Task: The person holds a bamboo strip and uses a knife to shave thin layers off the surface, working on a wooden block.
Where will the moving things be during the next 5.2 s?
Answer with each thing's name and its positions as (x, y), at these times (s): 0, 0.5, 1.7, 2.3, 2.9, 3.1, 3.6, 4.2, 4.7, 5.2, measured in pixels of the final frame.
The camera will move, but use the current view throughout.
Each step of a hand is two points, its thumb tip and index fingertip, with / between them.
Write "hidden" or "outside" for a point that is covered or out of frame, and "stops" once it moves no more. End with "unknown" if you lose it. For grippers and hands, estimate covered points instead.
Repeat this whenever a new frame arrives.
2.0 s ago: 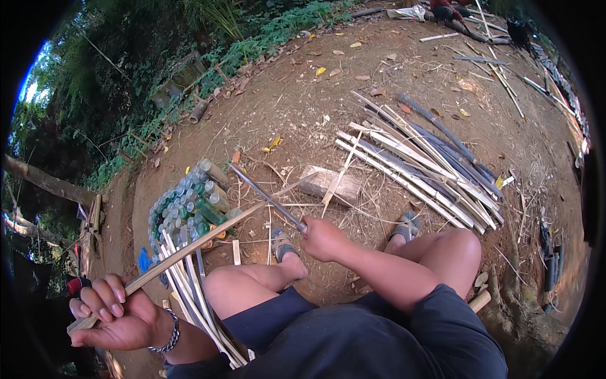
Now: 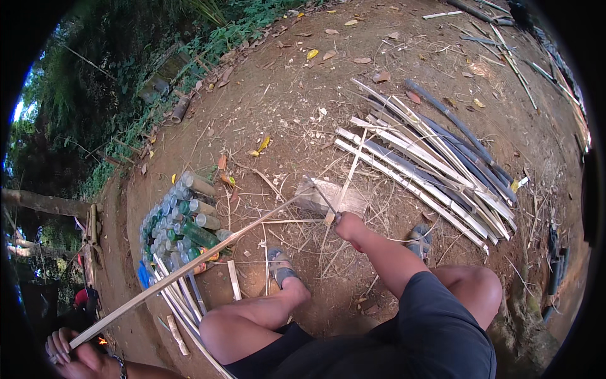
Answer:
long knife with reddish handle: (325, 199) (332, 204) (284, 204) (307, 198) (284, 200) (307, 201) (322, 198) (326, 196) (448, 129) outside
long flat bamboo strip: (204, 257) (163, 291) (198, 265) (203, 259) (199, 266) (198, 268) (199, 269) (192, 287) (265, 209) (233, 210)
right hand: (338, 222)/(341, 223) (329, 241)/(332, 238) (317, 238)/(318, 231) (326, 227)/(330, 224) (312, 235)/(315, 231) (323, 230)/(328, 224) (335, 222)/(338, 219) (310, 206)/(308, 208) (405, 117)/(409, 120) (203, 180)/(236, 131)

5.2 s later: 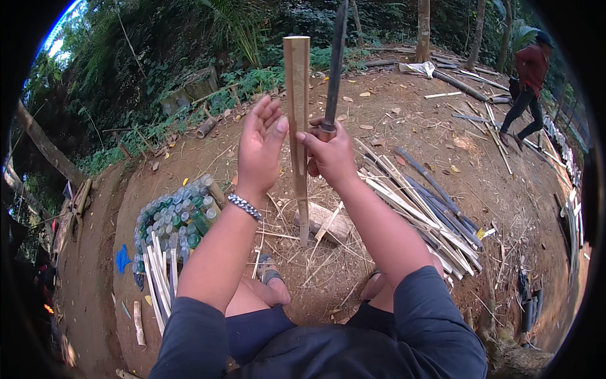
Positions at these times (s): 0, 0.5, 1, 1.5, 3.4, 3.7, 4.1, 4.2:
long knife with reddish handle: (335, 76) (331, 169) (324, 196) (236, 249) (249, 215) (312, 224) (318, 227) (318, 227)
long flat bamboo strip: (300, 156) (216, 202) (209, 238) (224, 285) (250, 221) (243, 221) (233, 222) (231, 222)
left hand: (280, 118)/(272, 100) (142, 142)/(150, 130) (59, 258)/(81, 241) (106, 377)/(128, 348) (74, 217)/(79, 239) unknown
right hand: (299, 135)/(313, 126) (313, 212)/(322, 206) (317, 241)/(325, 236) (266, 303)/(268, 292) (290, 250)/(290, 247) (311, 246)/(315, 244) (326, 252)/(329, 252) (322, 254)/(326, 256)

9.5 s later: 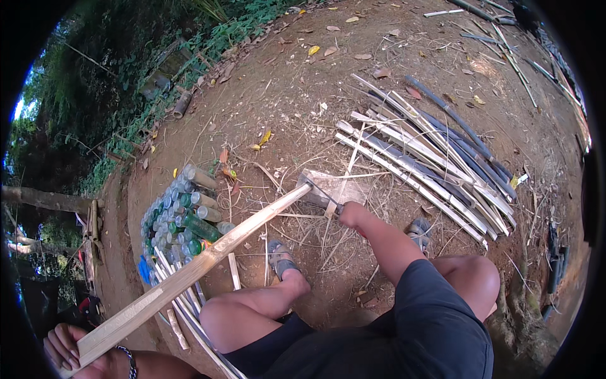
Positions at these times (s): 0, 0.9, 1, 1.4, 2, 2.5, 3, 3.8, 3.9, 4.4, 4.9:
long knife with reddish handle: (323, 193) (284, 208) (275, 207) (248, 209) (307, 192) (322, 192) (352, 198) (237, 220) (235, 221) (302, 202) (322, 205)
long flat bamboo strip: (204, 262) (166, 305) (170, 306) (181, 273) (189, 247) (180, 250) (166, 274) (183, 287) (183, 282) (188, 274) (198, 258)
right hand: (344, 224)/(347, 223) (304, 247)/(307, 240) (303, 245)/(307, 239) (295, 248)/(294, 238) (324, 224)/(324, 219) (333, 222)/(335, 222) (348, 223)/(353, 221) (286, 263)/(286, 256) (287, 258)/(288, 249) (312, 241)/(317, 233) (333, 236)/(338, 233)

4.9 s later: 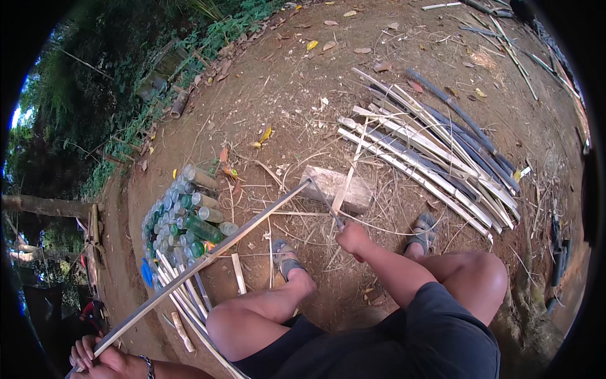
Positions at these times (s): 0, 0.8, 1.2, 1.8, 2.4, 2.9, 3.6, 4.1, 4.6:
long knife with reddish handle: (327, 203) (229, 225) (228, 235) (302, 192) (252, 209) (321, 189) (272, 202) (308, 189) (365, 200)
long flat bamboo strip: (202, 262) (193, 272) (197, 268) (198, 264) (201, 261) (195, 258) (199, 261) (195, 263) (196, 269)
right hand: (339, 234)/(343, 230) (286, 259)/(287, 250) (288, 257)/(287, 248) (322, 221)/(323, 215) (305, 231)/(306, 225) (330, 216)/(333, 211) (309, 237)/(310, 231) (322, 223)/(324, 221) (353, 227)/(354, 226)

